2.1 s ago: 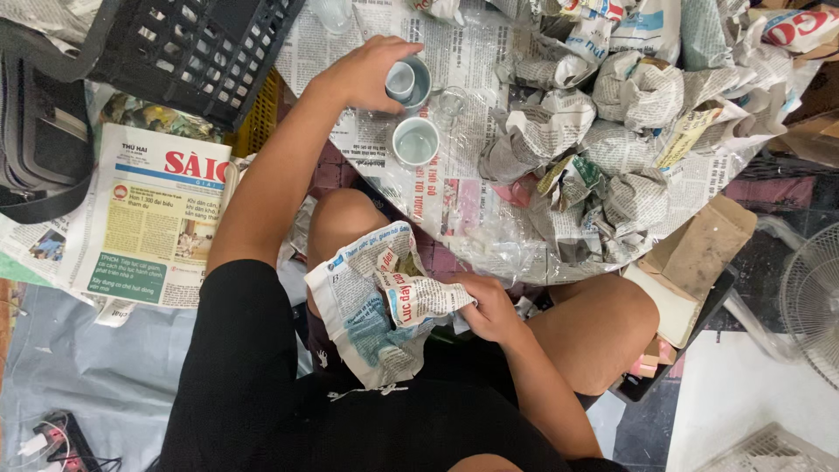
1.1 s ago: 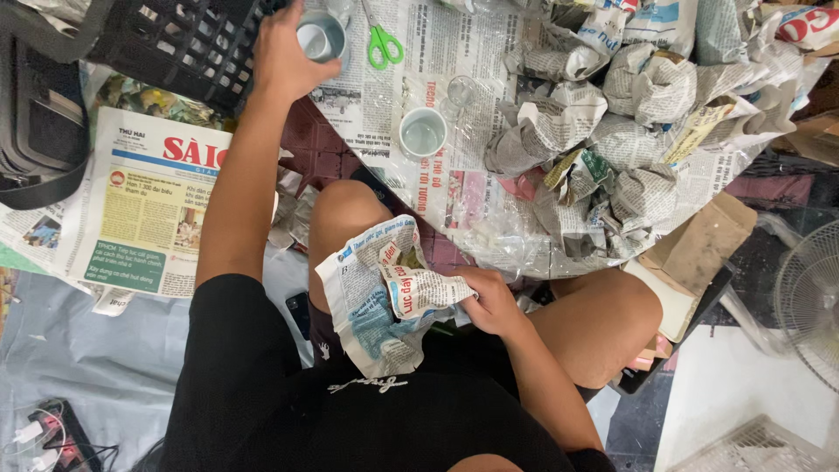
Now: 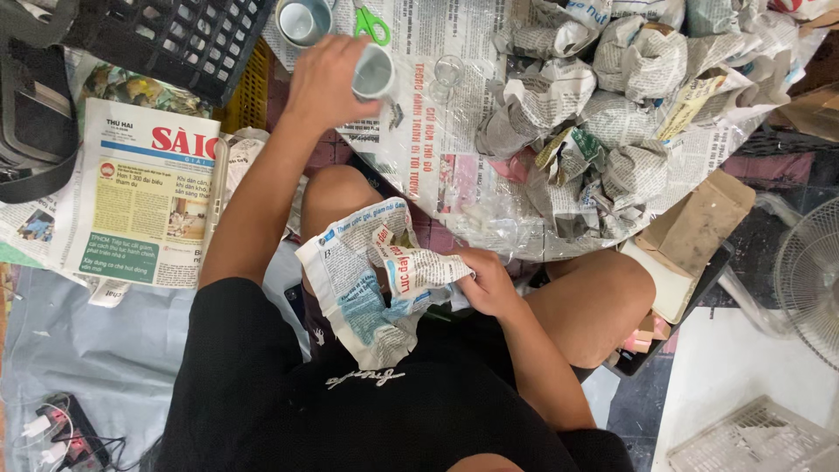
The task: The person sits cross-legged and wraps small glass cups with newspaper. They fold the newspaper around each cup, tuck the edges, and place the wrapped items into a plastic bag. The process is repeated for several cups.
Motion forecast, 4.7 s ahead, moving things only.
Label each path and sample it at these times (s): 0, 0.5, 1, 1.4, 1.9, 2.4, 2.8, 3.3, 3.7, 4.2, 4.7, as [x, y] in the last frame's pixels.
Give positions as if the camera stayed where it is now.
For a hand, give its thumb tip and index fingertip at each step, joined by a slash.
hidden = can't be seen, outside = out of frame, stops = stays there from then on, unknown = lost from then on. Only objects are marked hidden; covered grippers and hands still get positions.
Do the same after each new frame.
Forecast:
white cup: [371, 72] [361, 52] [364, 82] [370, 126] stops
newspaper sheet with blue print: [376, 281] [375, 281] [398, 286] [454, 288] [448, 239] [483, 227] [465, 214] [458, 217] [461, 226] [475, 255] [469, 247]
left hand: [378, 100]/[366, 40] [373, 82]/[348, 16] [406, 142]/[391, 87] [458, 230]/[455, 219] [420, 177]/[419, 162] [452, 218]/[450, 193] [432, 184]/[426, 175] [434, 200]/[433, 184] [420, 184]/[424, 172] [409, 212]/[407, 210] [409, 219]/[405, 222]
right hand: [451, 270]/[440, 259] [459, 264]/[449, 252] [478, 251]/[476, 228] [613, 259]/[561, 208] [488, 277]/[545, 214] [569, 220]/[570, 217] [524, 248]/[552, 208] [543, 226]/[554, 208] [548, 227]/[562, 216] [557, 253]/[561, 252] [587, 230]/[561, 240]

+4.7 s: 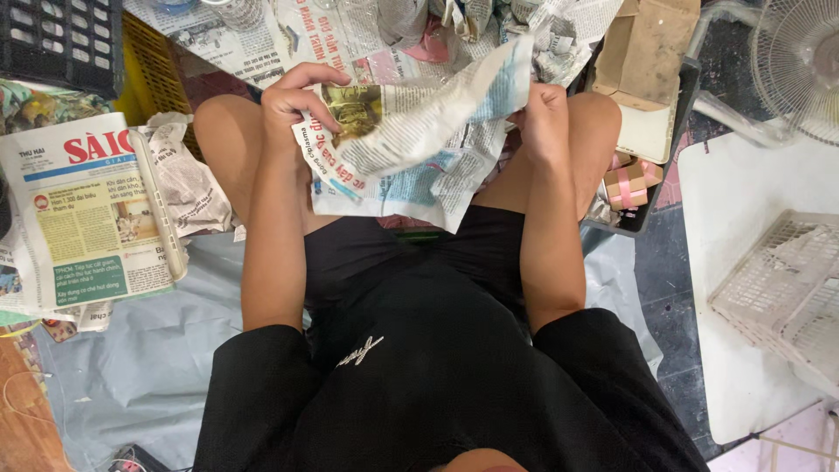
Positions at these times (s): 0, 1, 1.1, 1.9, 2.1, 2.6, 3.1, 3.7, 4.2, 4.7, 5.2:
newspaper sheet with blue print: [413, 138] [410, 125] [416, 122] [401, 87] [403, 91] [404, 93] [410, 132] [414, 165] [428, 147] [421, 162] [404, 73]
left hand: [337, 125]/[333, 128] [284, 71]/[343, 63] [270, 83]/[340, 64] [309, 69]/[301, 49] [317, 75]/[292, 39] [310, 67]/[308, 62] [365, 114]/[355, 86] [410, 128]/[406, 119] [388, 117]/[384, 108] [397, 148]/[388, 132] [366, 88]/[362, 83]
right hand: [523, 75]/[505, 100] [489, 100]/[544, 30] [494, 96]/[550, 29] [480, 100]/[474, 98] [486, 94]/[483, 85] [483, 94]/[485, 74] [478, 102]/[479, 89] [431, 126]/[448, 78] [485, 81]/[480, 84] [471, 94]/[473, 87] [442, 104]/[515, 31]

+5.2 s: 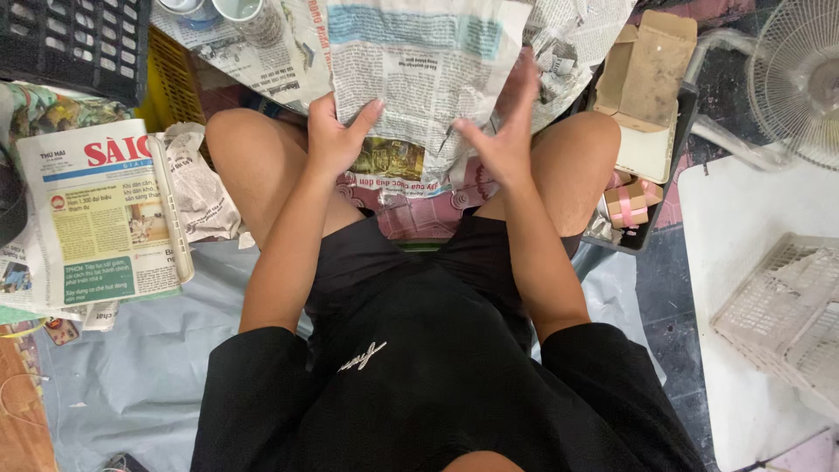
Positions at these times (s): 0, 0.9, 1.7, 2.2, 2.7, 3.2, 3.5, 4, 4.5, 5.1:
newspaper sheet with blue print: [417, 92] [403, 118] [420, 115] [419, 161] [421, 158] [417, 150] [418, 168] [421, 151] [415, 144] [419, 142]
left hand: [379, 105]/[375, 100] [380, 110]/[382, 104] [380, 122]/[380, 104] [369, 130]/[368, 125] [344, 142]/[370, 135] [384, 134]/[373, 112] [411, 171]/[408, 147] [405, 153]/[397, 117] [406, 136]/[401, 122] [401, 119]/[398, 118]
right hand: [452, 122]/[525, 56] [456, 125]/[459, 96] [474, 112]/[477, 91] [474, 134]/[479, 125] [483, 132]/[474, 132] [458, 142]/[462, 130] [440, 155]/[444, 104] [450, 147]/[450, 130] [448, 120]/[447, 107] [467, 99]/[454, 101]

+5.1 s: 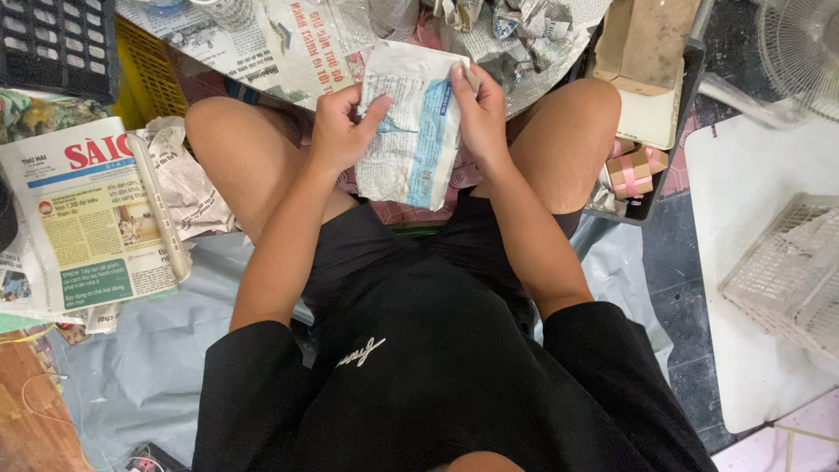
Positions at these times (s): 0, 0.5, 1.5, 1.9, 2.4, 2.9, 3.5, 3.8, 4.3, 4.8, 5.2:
newspaper sheet with blue print: [409, 125] [404, 108] [414, 135] [402, 128] [419, 120] [414, 121] [404, 95] [406, 95] [408, 103] [412, 120] [407, 118]
left hand: [388, 101]/[385, 100] [380, 94]/[380, 86] [387, 123]/[386, 100] [377, 121]/[376, 122] [386, 155]/[381, 109] [403, 147]/[401, 113] [385, 96]/[385, 92] [381, 97]/[381, 87] [381, 102]/[382, 93] [366, 110]/[385, 112] [363, 116]/[383, 108]
right hand: [458, 74]/[445, 77] [426, 109]/[437, 77] [436, 117]/[438, 94] [460, 115]/[444, 121] [441, 109]/[463, 86] [430, 107]/[440, 87] [419, 110]/[415, 93] [427, 100]/[423, 91] [428, 101]/[425, 81] [441, 108]/[427, 112] [421, 123]/[418, 109]

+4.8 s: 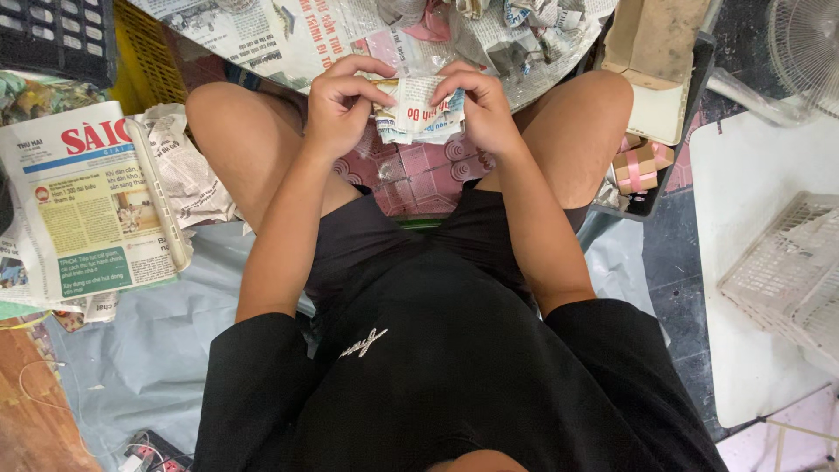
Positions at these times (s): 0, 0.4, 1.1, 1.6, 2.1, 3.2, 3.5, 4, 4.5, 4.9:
newspaper sheet with blue print: [417, 108] [413, 106] [430, 97] [432, 76] [427, 87] [423, 102] [421, 114] [423, 96] [407, 94] [401, 100]
left hand: [370, 96]/[390, 99] [368, 102]/[389, 95] [410, 107]/[409, 99] [422, 92]/[409, 88] [413, 91]/[406, 84] [386, 93]/[405, 93] [384, 106]/[403, 111] [400, 104]/[405, 69] [393, 85]/[392, 69] [401, 101]/[393, 96]
right hand: [447, 97]/[433, 100] [427, 111]/[424, 97] [453, 79]/[450, 84] [432, 96]/[431, 70] [435, 92]/[430, 78] [444, 104]/[431, 93] [445, 90]/[440, 111] [423, 102]/[426, 78] [426, 94]/[421, 99] [421, 109]/[420, 86]

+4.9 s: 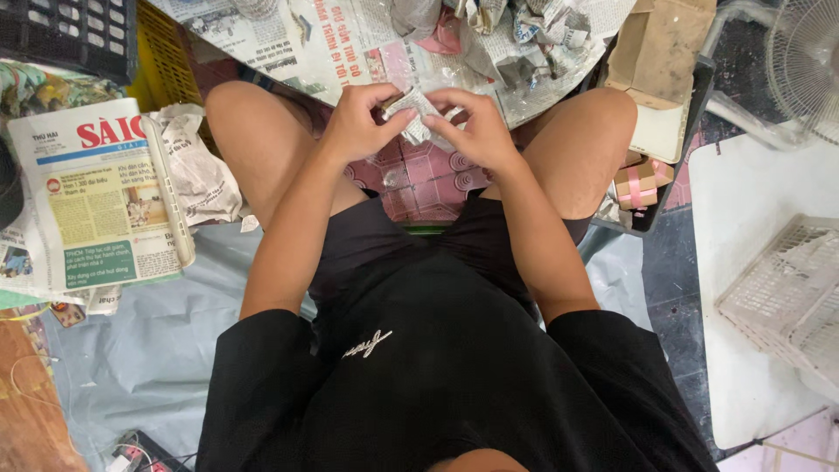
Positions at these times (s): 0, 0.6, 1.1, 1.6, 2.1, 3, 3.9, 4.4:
newspaper sheet with blue print: [412, 113] [417, 105] [421, 105] [417, 123] [415, 121] [419, 118] [406, 120] outside
left hand: [411, 114]/[404, 109] [416, 113]/[408, 109] [413, 115]/[411, 101] [405, 119]/[419, 112] [395, 120]/[415, 123] [415, 118]/[411, 116] [404, 121]/[401, 113] outside
right hand: [430, 122]/[430, 101] [426, 118]/[432, 103] [429, 114]/[433, 99] [434, 114]/[427, 103] [427, 119]/[412, 110] [430, 116]/[435, 118] [437, 128]/[430, 114] [331, 191]/[312, 149]

